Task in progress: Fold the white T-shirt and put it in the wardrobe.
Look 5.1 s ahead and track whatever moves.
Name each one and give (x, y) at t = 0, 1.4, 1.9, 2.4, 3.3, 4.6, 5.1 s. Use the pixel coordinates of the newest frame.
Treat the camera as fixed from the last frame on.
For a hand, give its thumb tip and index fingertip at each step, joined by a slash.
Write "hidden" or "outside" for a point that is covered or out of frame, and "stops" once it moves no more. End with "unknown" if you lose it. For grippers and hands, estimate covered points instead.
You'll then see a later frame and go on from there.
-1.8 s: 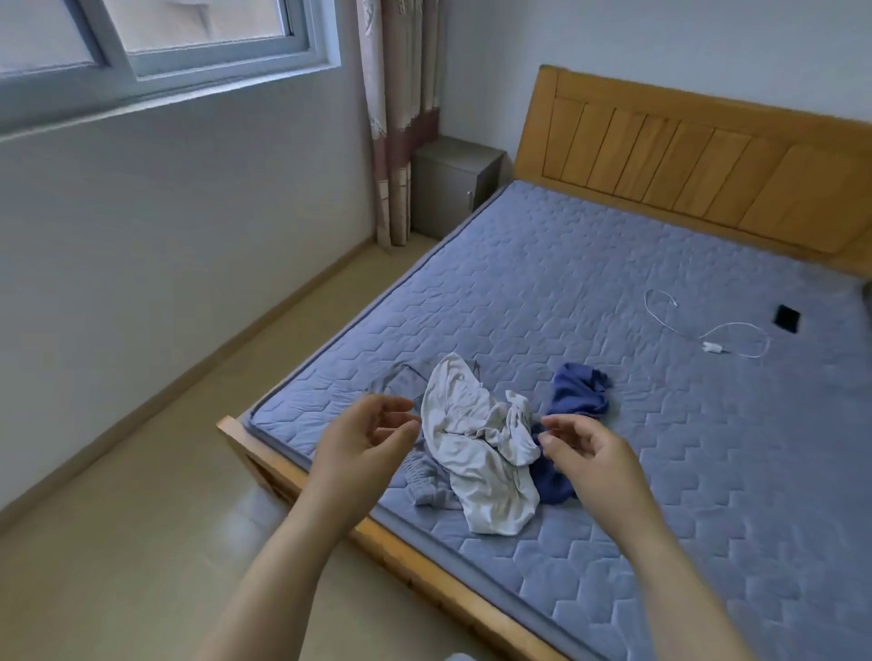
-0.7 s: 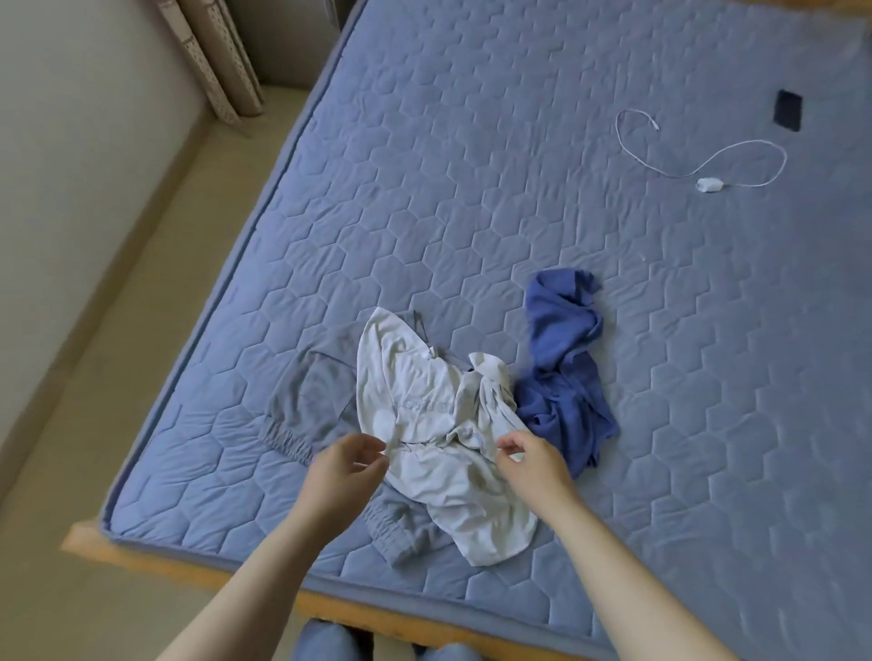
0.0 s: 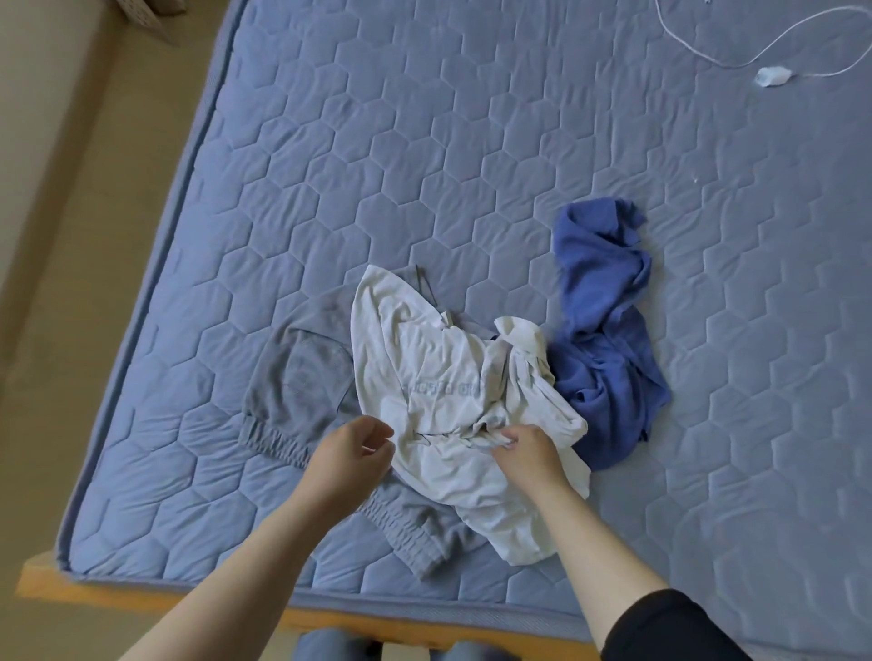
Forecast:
white T-shirt: (456, 412) (732, 147) hidden (569, 428) (559, 43) hidden hidden
left hand: (386, 442)/(391, 433) (518, 346)/(454, 254) unknown

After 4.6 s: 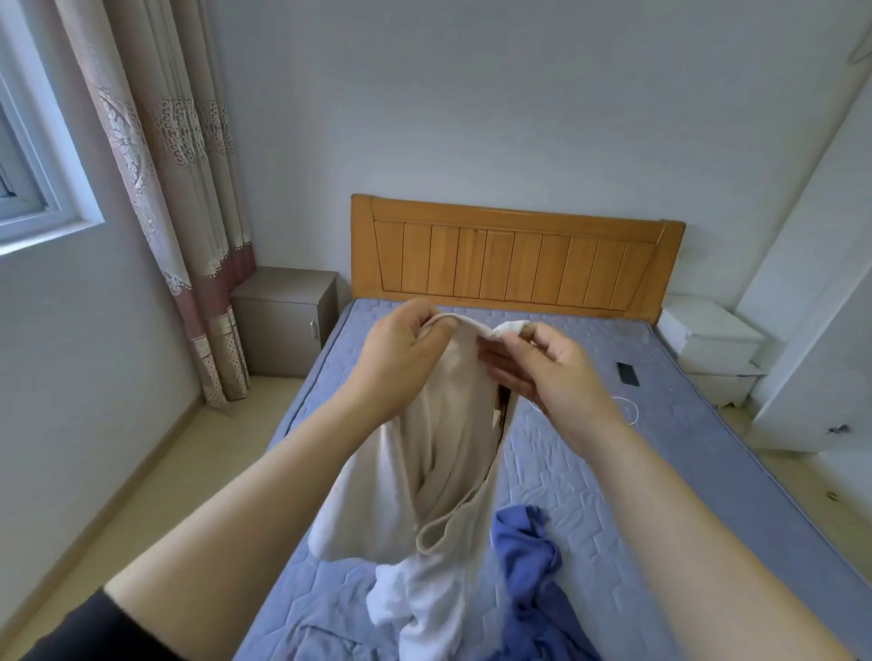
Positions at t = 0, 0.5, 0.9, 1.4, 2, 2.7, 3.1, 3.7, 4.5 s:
white T-shirt: (429, 470) (395, 493) (358, 485) (375, 498) (360, 523) (425, 493) (432, 515) (412, 527) (490, 527)
left hand: (444, 317)/(434, 341) (427, 320)/(432, 334) (399, 342)/(386, 338) (389, 325)/(370, 348) (383, 331)/(386, 337) (312, 311)/(317, 328) (356, 353)/(356, 369) (345, 359)/(350, 373) (364, 343)/(350, 358)
right hand: (506, 337)/(491, 333) (428, 500)/(445, 444) (435, 504)/(436, 475) (434, 470)/(440, 438) (405, 520)/(427, 529) (528, 430)/(546, 430) (536, 490)/(524, 482) (510, 527)/(498, 532) (599, 378)/(625, 392)

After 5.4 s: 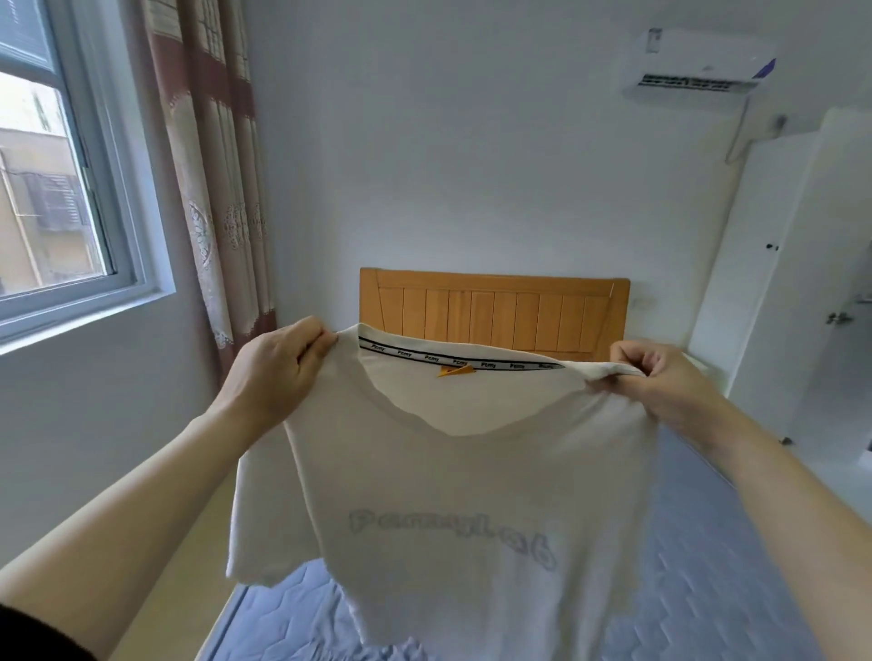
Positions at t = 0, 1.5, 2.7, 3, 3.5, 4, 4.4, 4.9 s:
white T-shirt: (450, 525) (422, 577) (411, 546) (403, 543) (408, 543) (415, 574) (413, 579) (406, 572)
left hand: (327, 334)/(314, 352) (348, 490)/(353, 492) (353, 472)/(356, 468) (345, 481)/(345, 480) (361, 482)/(362, 481) (371, 507)/(370, 501) (372, 518)/(366, 499) (336, 532)/(324, 528)
right hand: (582, 381)/(636, 382) (509, 496)/(510, 501) (485, 495)/(491, 484) (469, 498)/(477, 485) (458, 496)/(464, 484) (454, 516)/(461, 508) (450, 518)/(459, 500) (424, 526)/(429, 514)

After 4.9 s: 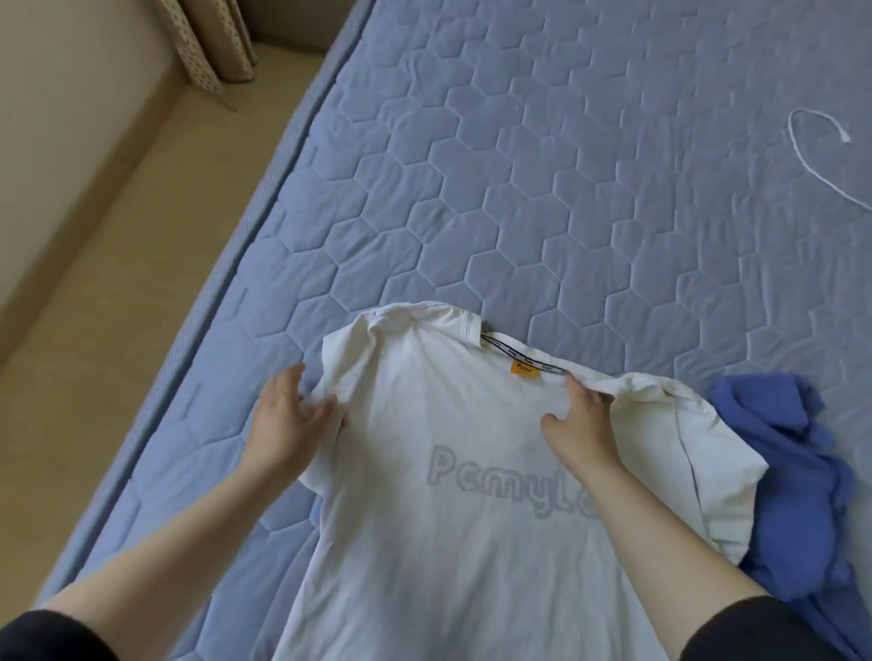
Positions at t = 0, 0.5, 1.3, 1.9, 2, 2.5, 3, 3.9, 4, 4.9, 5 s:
white T-shirt: (490, 511) (488, 492) (436, 469) (430, 471) (428, 472) (457, 467) (467, 479) (527, 538) (527, 538) (601, 520) (617, 515)
left hand: (330, 397)/(304, 368) (323, 421)/(318, 428) (268, 375)/(219, 353) (217, 337)/(227, 349) (248, 352)/(244, 353) (249, 435)/(226, 402) (248, 391)/(237, 409) (464, 452)/(475, 446) (497, 456)/(512, 453) (716, 394)/(708, 399) (734, 377)/(731, 386)
right hand: (552, 416)/(564, 376) (421, 343)/(416, 314) (342, 302)/(346, 293) (353, 294)/(362, 294) (349, 293)/(358, 285) (336, 395)/(346, 369) (336, 429)/(334, 428) (619, 495)/(613, 481) (652, 502)/(643, 487) (789, 447)/(794, 457) (823, 439)/(836, 446)

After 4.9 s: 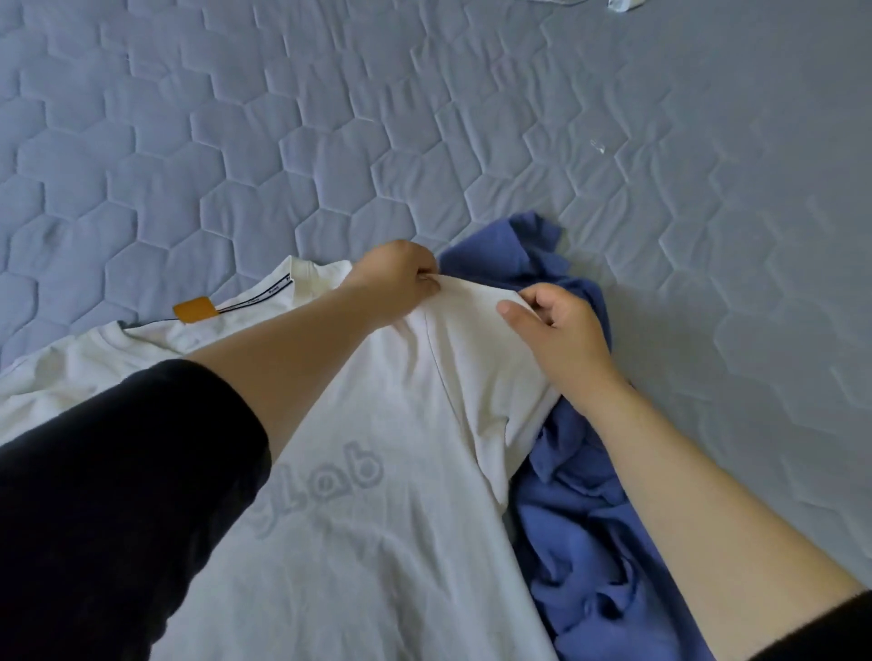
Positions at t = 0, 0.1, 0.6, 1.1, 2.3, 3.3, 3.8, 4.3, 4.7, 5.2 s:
white T-shirt: (347, 491) (351, 479) (362, 488) (364, 496) (398, 501) (374, 523) (311, 561) (309, 553) (280, 544) (273, 525)
left hand: (429, 280)/(426, 288) (432, 252)/(434, 263) (430, 263)/(422, 273) (438, 265)/(424, 262) (562, 268)/(523, 281) (516, 247)/(523, 248) (339, 354)/(300, 350) (292, 389)/(306, 382) (196, 380)/(190, 357) (172, 401)/(91, 316)
right hand: (499, 301)/(506, 309) (518, 275)/(531, 276) (554, 312)/(547, 288) (549, 331)/(564, 326) (607, 436)/(657, 470) (651, 454)/(635, 441) (467, 537)/(448, 497) (440, 530)/(437, 533) (406, 374)/(396, 347) (403, 331)/(383, 255)

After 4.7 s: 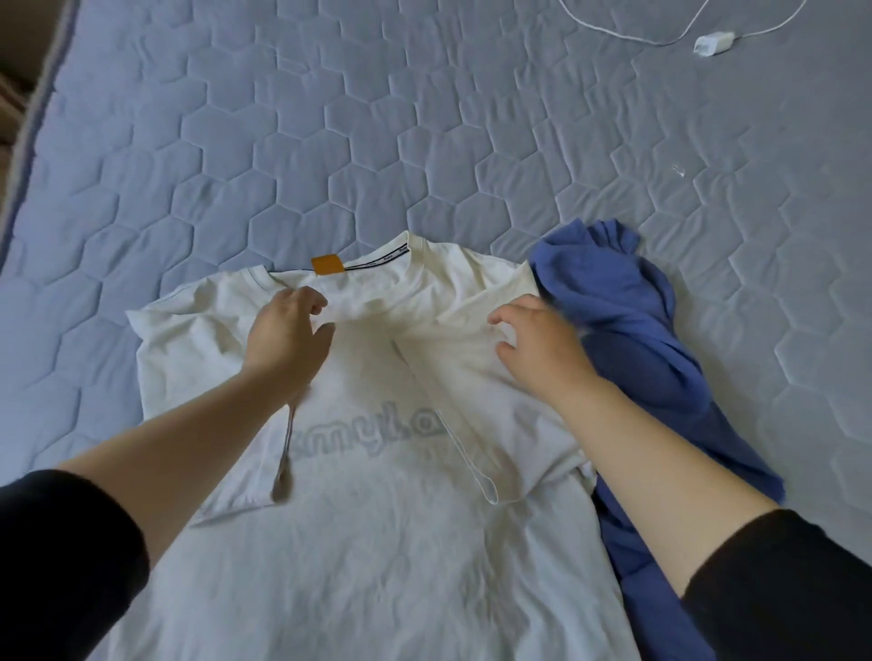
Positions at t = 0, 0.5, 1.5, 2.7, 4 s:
white T-shirt: (375, 470) (363, 457) outside outside outside
left hand: (325, 321)/(319, 302) (290, 341)/(237, 260) (119, 506)/(123, 487) outside outside/(223, 632)
right hand: (501, 339)/(491, 316) (493, 307)/(483, 240) (590, 486)/(595, 497) outside (474, 644)/(460, 607)

